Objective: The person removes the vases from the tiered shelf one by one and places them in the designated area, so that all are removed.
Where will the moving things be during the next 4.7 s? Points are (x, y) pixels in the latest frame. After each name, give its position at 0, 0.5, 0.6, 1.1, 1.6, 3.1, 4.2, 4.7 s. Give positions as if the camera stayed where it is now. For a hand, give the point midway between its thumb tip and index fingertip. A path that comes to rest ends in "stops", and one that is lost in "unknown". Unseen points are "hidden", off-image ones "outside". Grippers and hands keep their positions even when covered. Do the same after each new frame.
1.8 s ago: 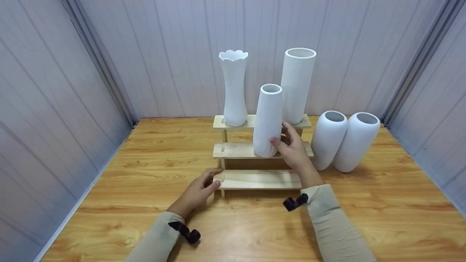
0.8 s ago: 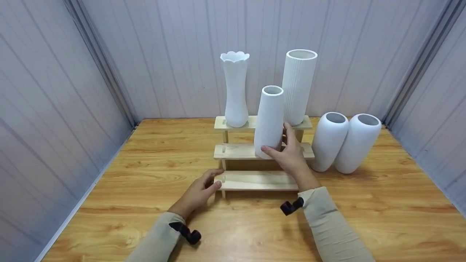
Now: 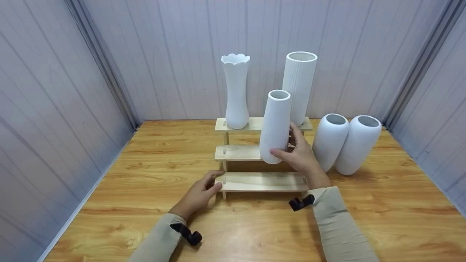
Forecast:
white tapered vase: (275, 127) (281, 128) (283, 129) (296, 128) (309, 131) (367, 133) (399, 134) (401, 138)
right hand: (275, 133) (281, 135) (283, 135) (295, 134) (309, 137) (363, 141) (392, 144) (394, 147)

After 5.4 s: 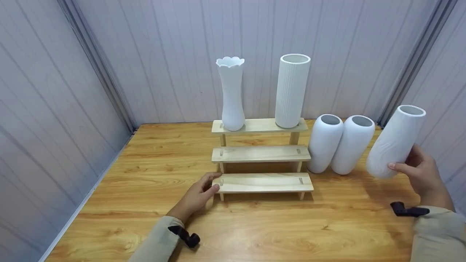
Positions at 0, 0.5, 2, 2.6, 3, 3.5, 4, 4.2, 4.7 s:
white tapered vase: (395, 143) (390, 147) (383, 155) (383, 154) (381, 152) (380, 150) stops
right hand: (391, 150) (385, 153) (378, 162) (379, 160) (379, 158) (380, 156) stops

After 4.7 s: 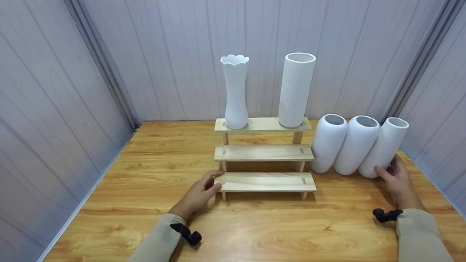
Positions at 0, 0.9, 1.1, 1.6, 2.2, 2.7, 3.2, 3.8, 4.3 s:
right hand: (382, 155) (392, 142) (397, 138) (400, 130) (383, 126) (364, 127) (347, 124) (334, 108) (319, 95)

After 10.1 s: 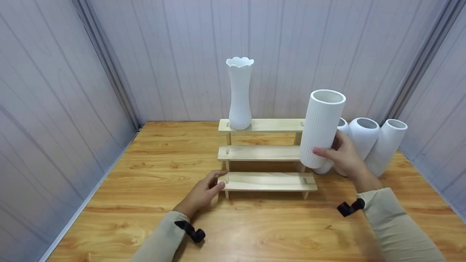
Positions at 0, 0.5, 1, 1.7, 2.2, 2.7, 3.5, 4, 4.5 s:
white ribbed cylindrical vase: (320, 130) (332, 139) (338, 149) (341, 157) (341, 162) stops
right hand: (313, 136) (325, 146) (331, 155) (334, 162) (334, 168) stops

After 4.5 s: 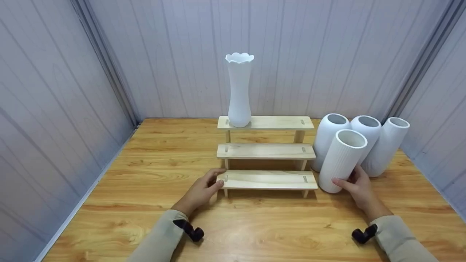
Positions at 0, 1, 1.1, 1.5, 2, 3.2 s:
right hand: (336, 167) (347, 148) (348, 144) (351, 133) (353, 120) (298, 94)

